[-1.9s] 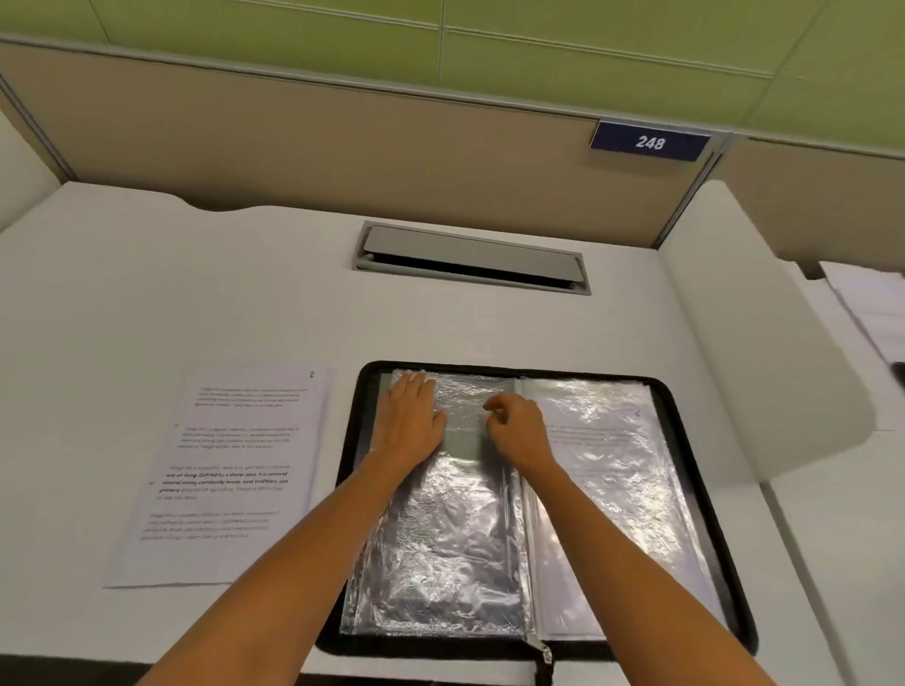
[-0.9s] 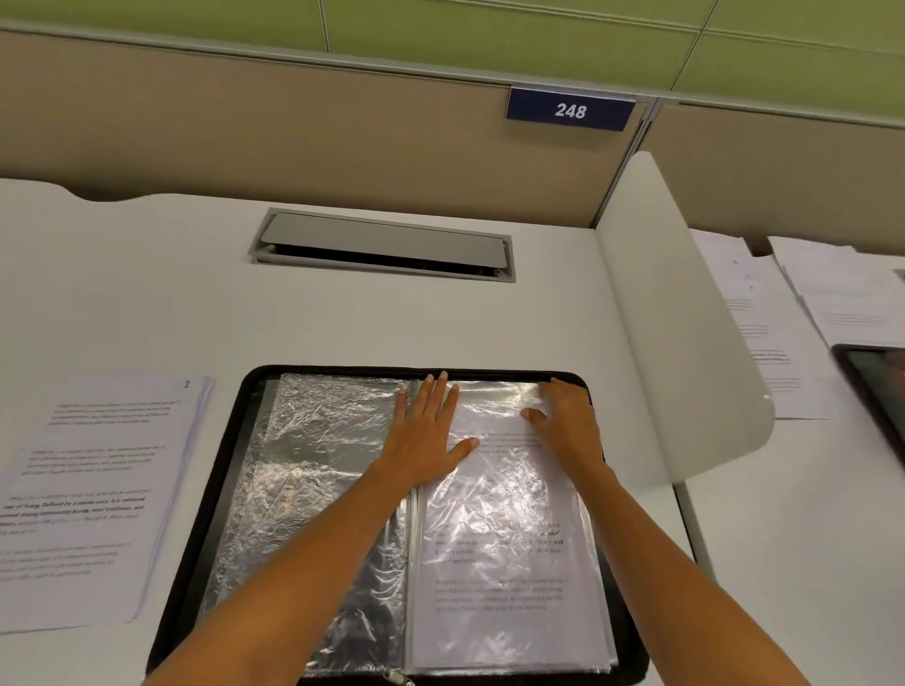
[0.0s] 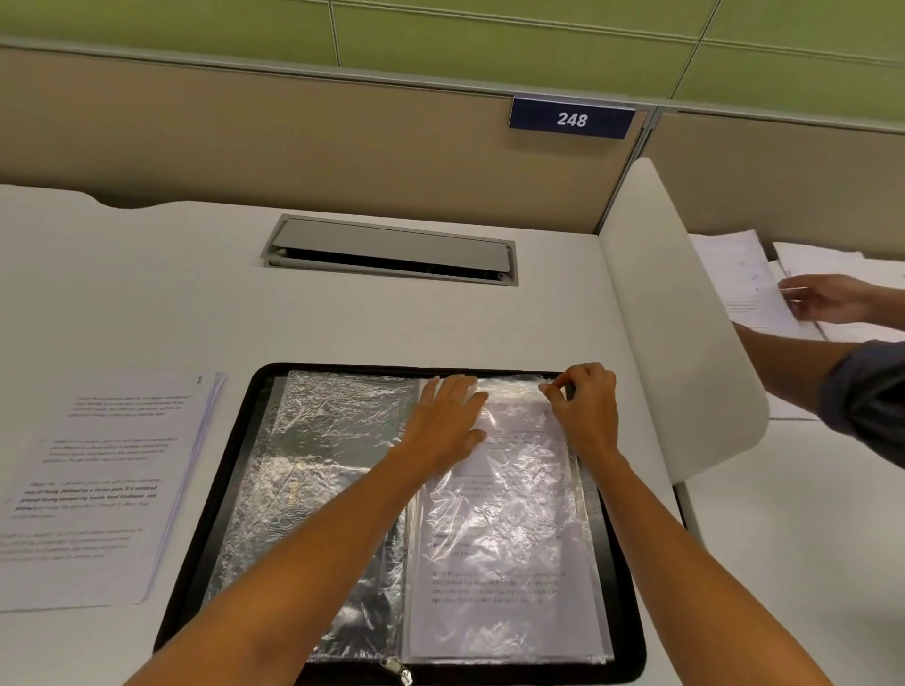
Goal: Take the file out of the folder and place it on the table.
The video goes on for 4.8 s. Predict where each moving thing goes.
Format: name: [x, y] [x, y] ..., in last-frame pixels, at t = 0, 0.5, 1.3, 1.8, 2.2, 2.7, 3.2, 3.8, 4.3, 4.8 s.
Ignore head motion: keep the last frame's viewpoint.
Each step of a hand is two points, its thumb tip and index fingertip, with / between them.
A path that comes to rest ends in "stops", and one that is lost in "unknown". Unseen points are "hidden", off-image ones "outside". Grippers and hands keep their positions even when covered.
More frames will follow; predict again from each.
clear plastic sleeve: [505, 512] [504, 514] [400, 517] [327, 510] stops
left hand: [487, 428]/[483, 385] [512, 392]/[504, 394] [366, 387]/[370, 387] [283, 390]/[286, 391] [266, 392]/[260, 387] [329, 402]/[318, 376] [398, 415]/[393, 385] [428, 447]/[416, 386] [443, 418]/[441, 374] [470, 395]/[473, 393]
right hand: [544, 385]/[556, 388] [528, 359]/[507, 378] [461, 392]/[457, 396] [401, 414]/[397, 412] [363, 440]/[358, 428] [352, 435]/[344, 426] [469, 410]/[463, 398] [519, 383]/[516, 375] [510, 389]/[505, 389] [496, 397]/[499, 402]

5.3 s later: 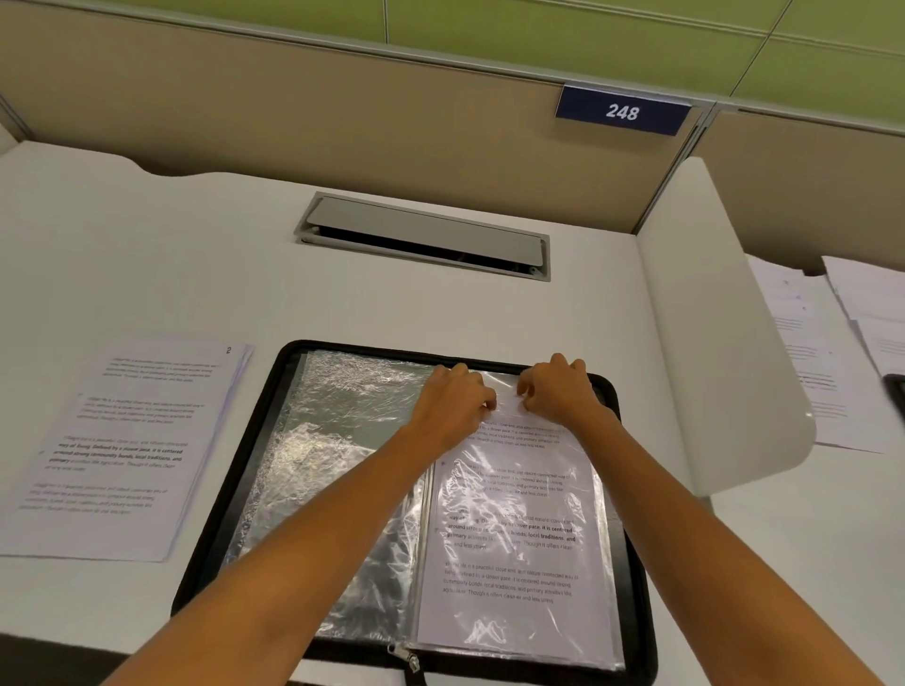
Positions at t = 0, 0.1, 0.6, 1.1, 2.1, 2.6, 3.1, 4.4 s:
printed sheet numbered 6: [518, 512] [516, 513] [513, 466] [511, 429] [517, 359] [521, 284] [522, 223] [189, 395]
left hand: [491, 402]/[495, 396] [491, 402]/[495, 397] [490, 366]/[484, 338] [469, 340]/[444, 331] [465, 328]/[460, 323] [467, 280]/[463, 275] [451, 248]/[450, 244] [89, 392]/[91, 394]
right hand: [522, 395]/[519, 390] [523, 398]/[520, 392] [534, 357]/[528, 363] [527, 322]/[525, 323] [563, 300]/[562, 303] [565, 280]/[561, 283] [572, 250]/[570, 242] [252, 397]/[260, 393]

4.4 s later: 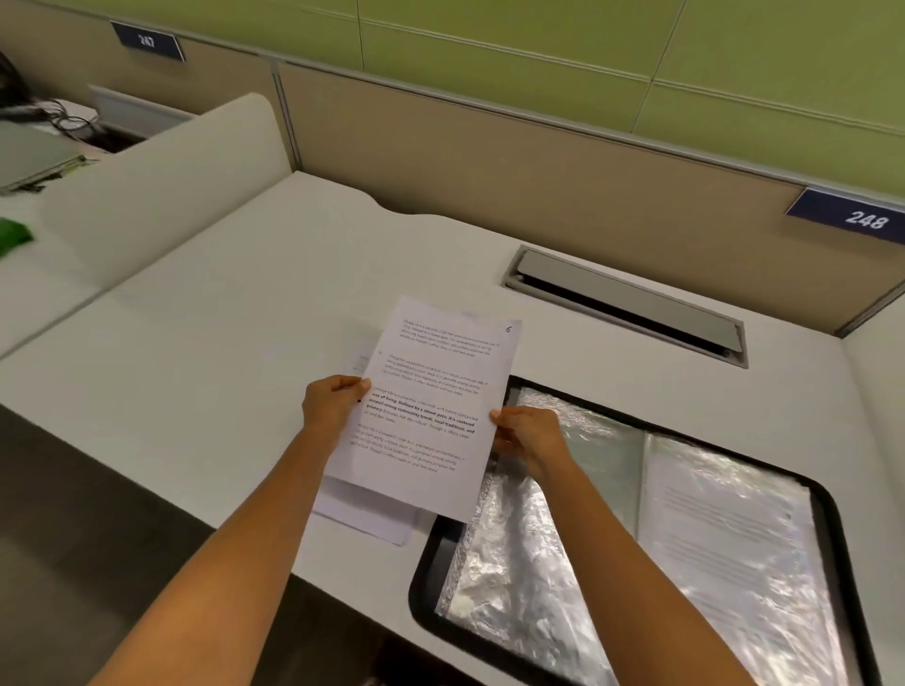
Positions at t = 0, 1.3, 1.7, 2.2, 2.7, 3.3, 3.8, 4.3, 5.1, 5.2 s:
printed sheet numbered 6: [428, 403] [379, 437] [367, 434] stops
clear plastic sleeve: [735, 573] [735, 573] [735, 573] [735, 573] [735, 573] [735, 573] [741, 602] [768, 605] [559, 533] [550, 529]
left hand: [368, 384]/[364, 385] [319, 395]/[310, 382] [425, 394]/[424, 378] [584, 436]/[587, 417] [676, 479]/[673, 443] [719, 534]/[710, 462] [738, 517]/[719, 463] [810, 529]/[756, 484] [548, 412]/[549, 413] [535, 410]/[534, 409]
right hand: [490, 419]/[492, 417] [451, 422]/[465, 428] [528, 421]/[527, 426] [645, 471]/[649, 448] [744, 499]/[750, 473] [792, 499]/[802, 500] [799, 487]/[792, 483] [768, 459]/[763, 472] [648, 429]/[636, 439] [617, 452]/[610, 455]

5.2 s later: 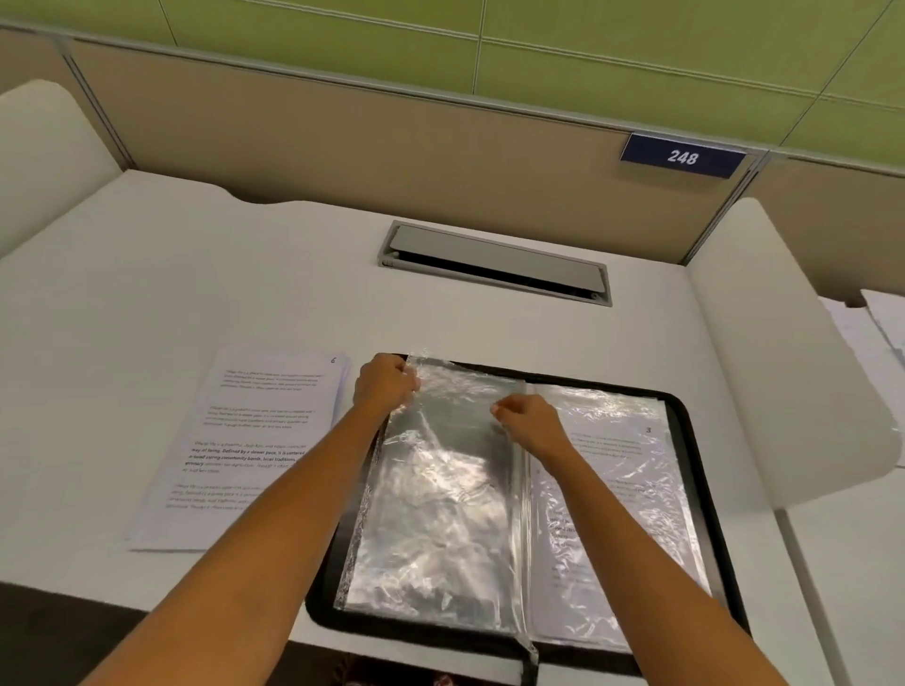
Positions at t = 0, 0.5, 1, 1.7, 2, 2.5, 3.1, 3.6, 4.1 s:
printed sheet numbered 3: [611, 519] [611, 519] [611, 519] [611, 519] [611, 519] [611, 519] [611, 519] [609, 517] [607, 489]
left hand: [416, 384]/[413, 383] [401, 380]/[402, 365] [539, 428]/[535, 394] [575, 453]/[561, 392] [592, 426]/[596, 389] [600, 426]/[604, 421] [601, 412]/[601, 404] [592, 422]/[595, 422] [603, 413]/[595, 410]
right hand: [493, 408]/[490, 412] [494, 424]/[489, 413] [600, 427]/[594, 411] [632, 428]/[632, 399] [630, 427]/[627, 423] [632, 406]/[636, 409] [628, 400]/[627, 404] [606, 420]/[609, 410] [601, 393]/[608, 390]

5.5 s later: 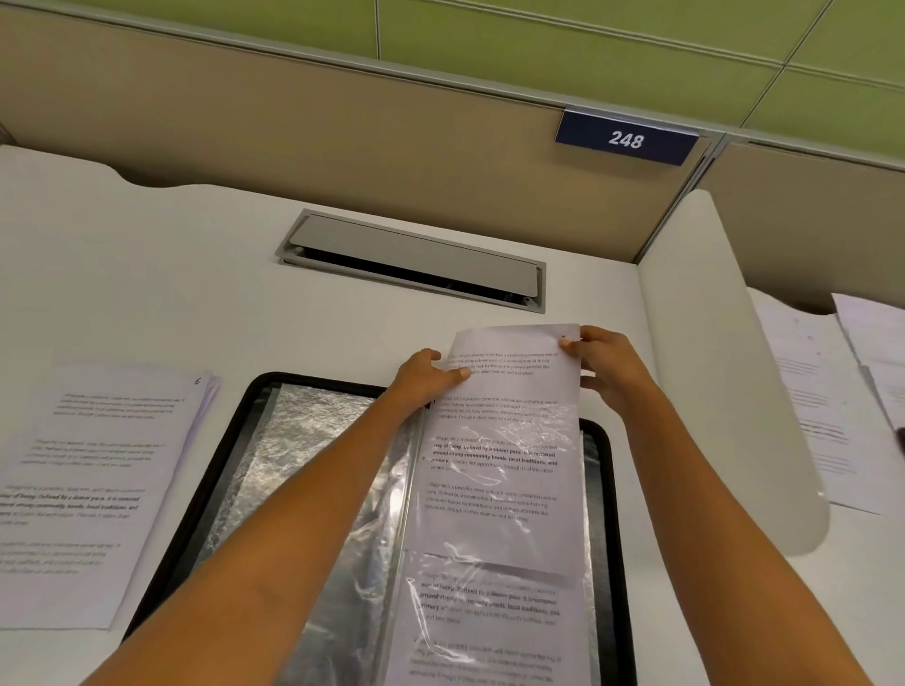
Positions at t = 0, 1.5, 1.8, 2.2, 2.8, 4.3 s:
printed sheet numbered 3: [502, 446] [483, 268] [407, 308] [228, 391] [86, 483] [81, 490]
left hand: [475, 370]/[441, 360] [397, 281]/[401, 270] [315, 300]/[318, 297] [122, 371]/[126, 370] outside [290, 430]/[288, 408]
right hand: [561, 344]/[559, 337] [559, 295]/[554, 286] [485, 313]/[482, 312] [312, 401]/[315, 394] [162, 478]/[161, 476] [380, 460]/[373, 439]

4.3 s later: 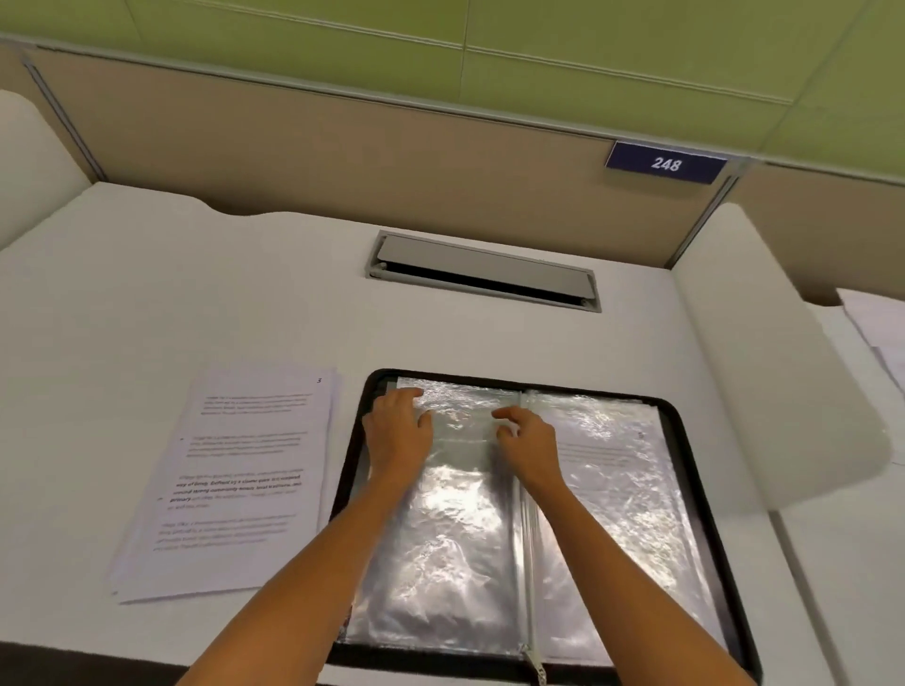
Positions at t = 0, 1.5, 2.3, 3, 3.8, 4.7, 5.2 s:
clear plastic sleeve: [615, 523] [615, 523] [623, 525] [501, 515] [445, 518] [459, 508] [459, 508]
left hand: [428, 410]/[421, 393] [640, 437]/[625, 419] [576, 400]/[567, 409] [451, 382]/[456, 386] [427, 390]/[425, 381] [567, 425]/[563, 402] [602, 429]/[601, 426]
right hand: [507, 431]/[497, 415] [648, 398]/[673, 366] [667, 394]/[646, 391] [553, 426]/[541, 415] [399, 513]/[391, 462] [630, 439]/[638, 405] [634, 428]/[632, 423]

